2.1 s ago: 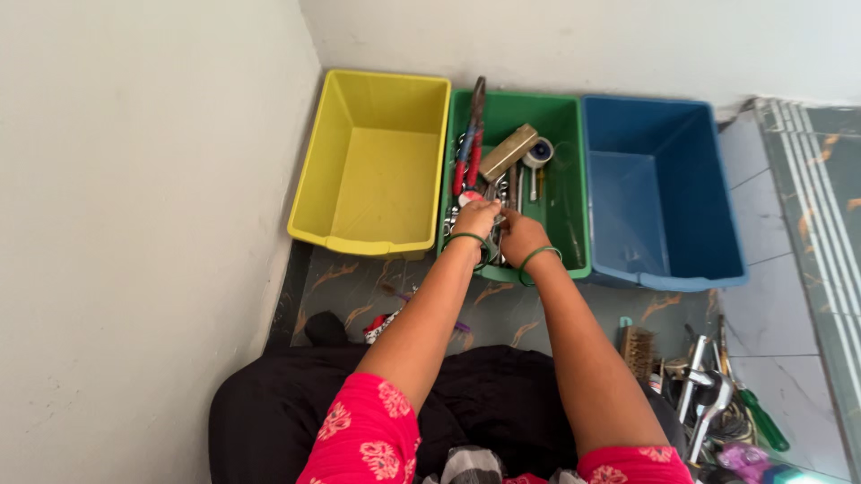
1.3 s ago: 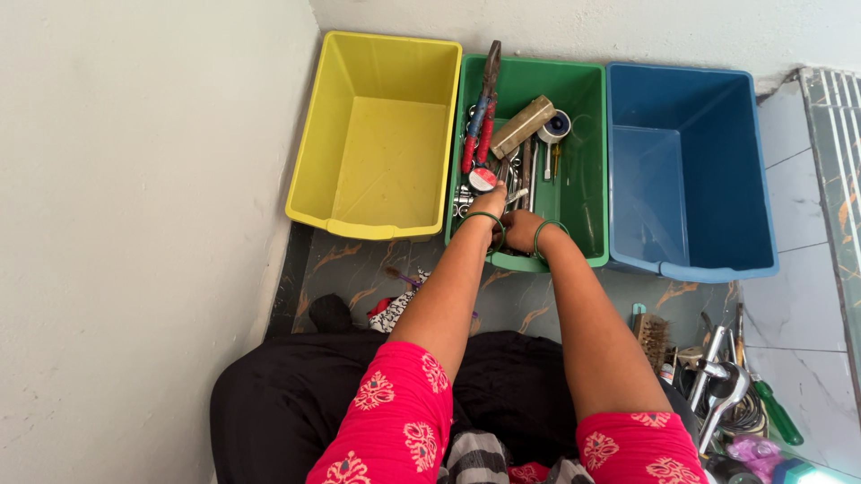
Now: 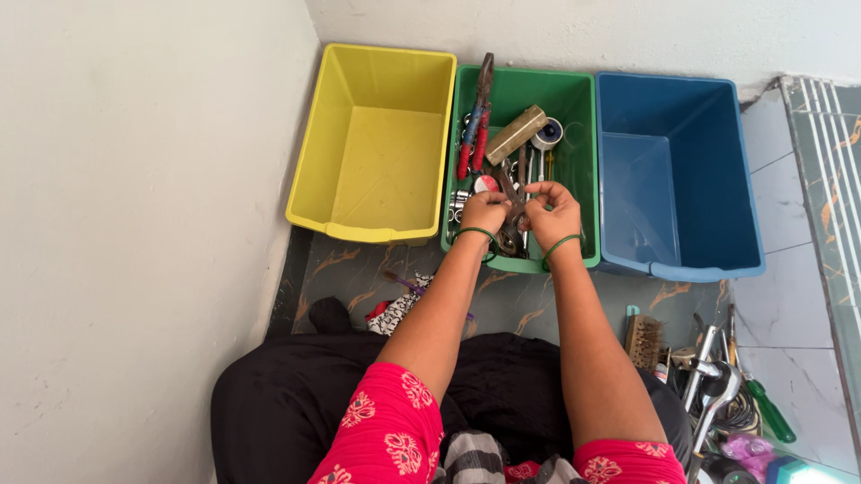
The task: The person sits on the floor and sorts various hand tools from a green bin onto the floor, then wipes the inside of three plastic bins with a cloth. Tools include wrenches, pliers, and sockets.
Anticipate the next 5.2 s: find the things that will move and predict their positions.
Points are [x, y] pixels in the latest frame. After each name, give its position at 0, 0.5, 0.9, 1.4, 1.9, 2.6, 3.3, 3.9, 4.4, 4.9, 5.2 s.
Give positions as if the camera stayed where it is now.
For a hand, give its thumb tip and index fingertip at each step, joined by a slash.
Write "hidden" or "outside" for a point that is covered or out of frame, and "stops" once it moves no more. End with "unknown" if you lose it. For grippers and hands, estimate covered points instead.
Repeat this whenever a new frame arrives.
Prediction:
silver open-end wrench: [513, 203] [513, 198] [513, 194] [513, 201] [587, 229] [766, 429] [728, 449] [732, 443] [747, 451] stops
left hand: [511, 202]/[508, 196] [514, 217]/[507, 199] [512, 210]/[514, 203] [515, 211]/[518, 212] [588, 297]/[591, 267] outside/[759, 469] outside outside outside/[763, 457] [600, 276]/[590, 238] [534, 229]/[531, 225]
right hand: [528, 201]/[528, 190] [532, 204]/[535, 185] [525, 201]/[521, 195] [535, 209]/[525, 202] [613, 298]/[616, 262] outside outside outside outside/[771, 475] [591, 279]/[590, 243] [523, 254]/[523, 254]

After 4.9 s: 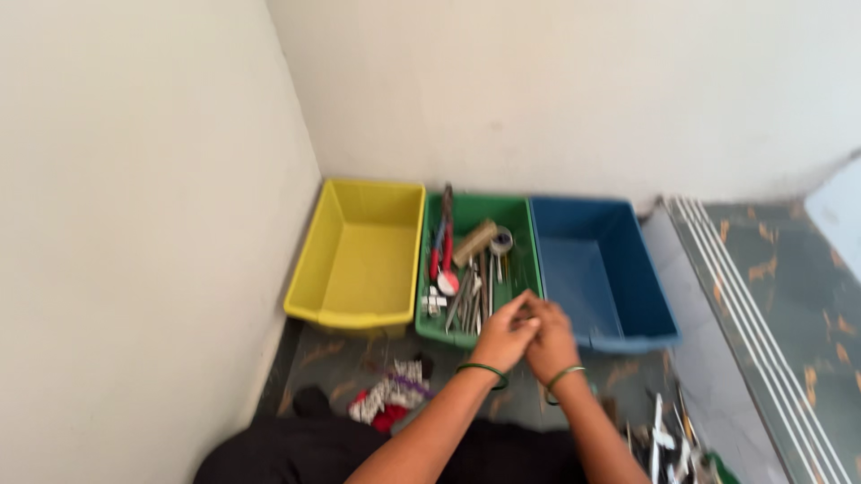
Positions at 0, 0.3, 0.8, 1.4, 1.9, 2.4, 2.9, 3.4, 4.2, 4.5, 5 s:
rusty ring spanner: [484, 289] [484, 289] [481, 285] [487, 284] [488, 272] [516, 293] [611, 363] outside outside outside outside
left hand: [537, 323]/[527, 294] [490, 295]/[489, 293] [478, 275]/[480, 291] [486, 288]/[492, 297] [494, 289]/[494, 288] [525, 312]/[523, 307] [610, 404]/[607, 386] outside outside outside outside
right hand: [528, 324]/[524, 295] [484, 318]/[485, 319] [478, 331]/[486, 329] [489, 303]/[485, 303] [495, 292]/[489, 293] [524, 322]/[515, 314] [616, 429]/[609, 394] outside outside outside outside

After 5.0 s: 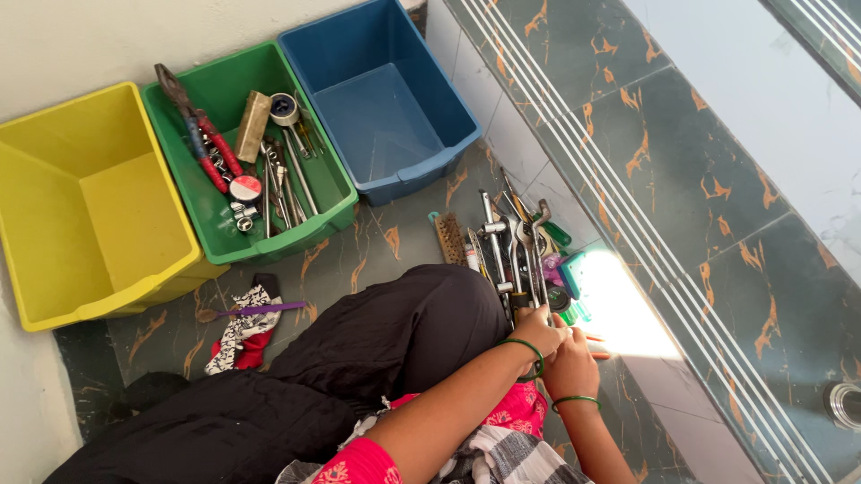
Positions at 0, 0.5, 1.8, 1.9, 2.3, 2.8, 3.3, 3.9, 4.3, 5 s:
rusty ring spanner: [542, 273] [541, 249] stops
long chrome extension bar: [301, 175] [301, 175] [301, 175] [293, 176] [275, 171] [277, 174] [259, 168] [283, 192] [391, 227] [556, 266]
left hand: [569, 329]/[561, 326] [578, 328]/[567, 323] [314, 180]/[323, 196] [309, 177]/[321, 195] [290, 171]/[310, 189] [312, 179]/[316, 183] [305, 175]/[309, 178] [344, 196]/[345, 198] [430, 239]/[422, 218] [565, 320]/[555, 282]
right hand: [550, 340]/[555, 312] [550, 335]/[553, 307] [329, 238]/[329, 232] [327, 232]/[326, 221] [305, 209]/[310, 191] [298, 187]/[298, 168] [302, 179]/[295, 163] [349, 210]/[335, 186] [438, 265]/[425, 237] [562, 338]/[563, 307]

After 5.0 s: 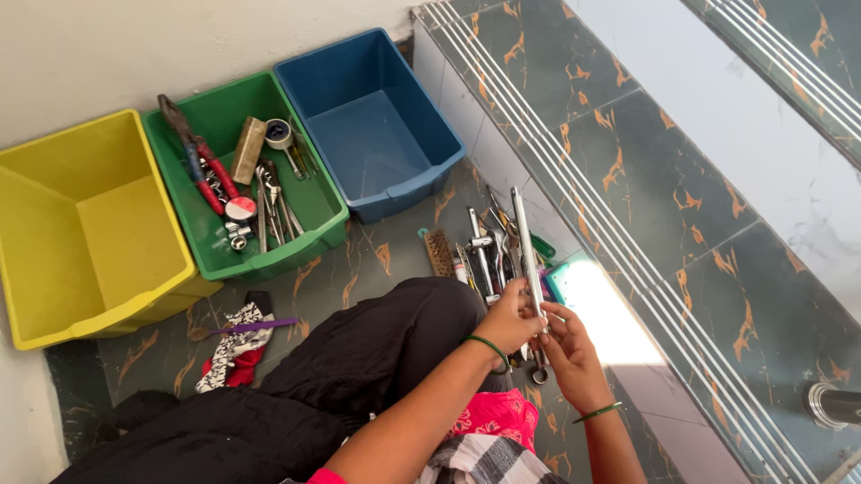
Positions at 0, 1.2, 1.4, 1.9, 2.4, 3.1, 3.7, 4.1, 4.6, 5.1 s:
long chrome extension bar: [530, 266] [539, 281] [537, 282] [539, 272] stops
steel socket bar with dark tip: hidden hidden hidden hidden [247, 228] [271, 213] [284, 204] [289, 199] [292, 190] [255, 164]
left hand: [544, 321]/[534, 285] [548, 337]/[549, 306] [550, 338]/[550, 306] [560, 326]/[553, 296] [392, 229]/[375, 204] [289, 193]/[301, 209] [276, 189]/[291, 212] [288, 189]/[303, 210] [279, 187]/[301, 202] [275, 188]/[285, 186]
right hand: [542, 338]/[542, 307] [546, 339]/[549, 302] [544, 343]/[550, 305] [542, 328]/[549, 295] [378, 239]/[362, 198] [310, 241]/[308, 231] [302, 239]/[301, 225] [306, 243]/[303, 223] [296, 231]/[290, 210] [285, 215]/[268, 190]

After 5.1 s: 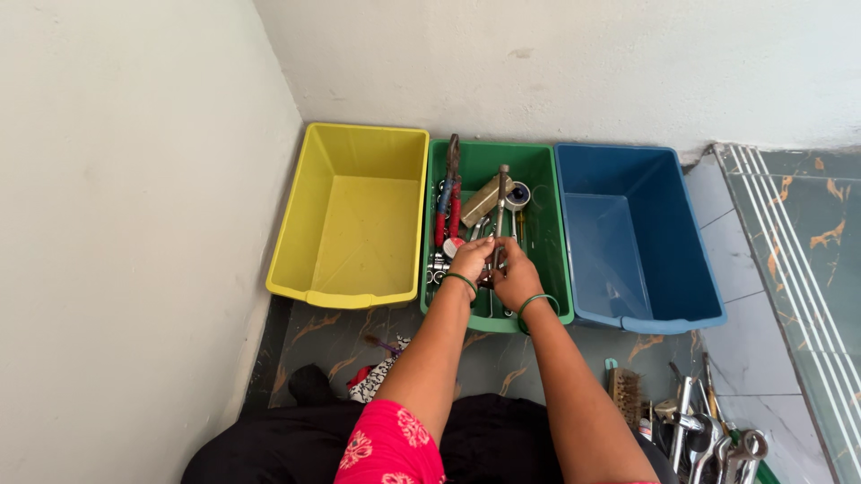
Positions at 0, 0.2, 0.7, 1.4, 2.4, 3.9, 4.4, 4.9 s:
steel socket bar with dark tip: [500, 219] [504, 215] [575, 244] [804, 448] outside outside stops
green plastic bin: [495, 234] [495, 234] [495, 234] [495, 234] [495, 234] [513, 245] [498, 246] [498, 246]
left hand: [492, 239]/[499, 241] [498, 238]/[507, 234] [557, 283]/[568, 265] outside/[741, 456] outside [517, 341]/[510, 323] [491, 290]/[489, 288] [453, 216]/[452, 215]
right hand: [497, 275]/[495, 245] [498, 273]/[499, 240] [551, 325]/[562, 283] outside outside [524, 359]/[521, 322] [509, 309]/[507, 303] [461, 224]/[453, 219]

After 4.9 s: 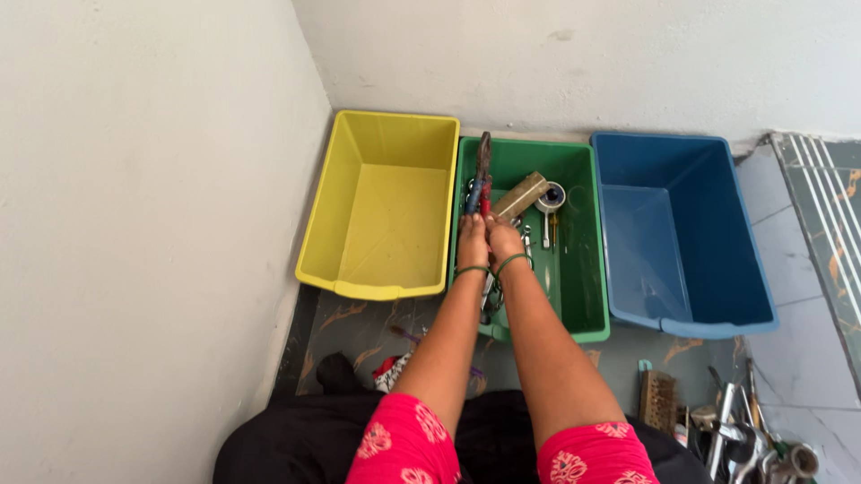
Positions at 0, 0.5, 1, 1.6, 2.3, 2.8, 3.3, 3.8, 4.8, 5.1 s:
red and blue handled pliers: [482, 187] [487, 185] [496, 177] [549, 225] outside outside outside outside hidden hidden
left hand: [478, 210]/[476, 209] [479, 212]/[492, 218] [501, 215]/[493, 205] [523, 220]/[510, 197] [724, 462]/[722, 437] outside outside outside outside/[731, 444] [564, 282]/[566, 272]
right hand: [486, 218]/[478, 213] [486, 219]/[482, 213] [495, 214]/[493, 205] [569, 294]/[551, 279] outside outside outside outside outside/[754, 462] [582, 294]/[580, 266]

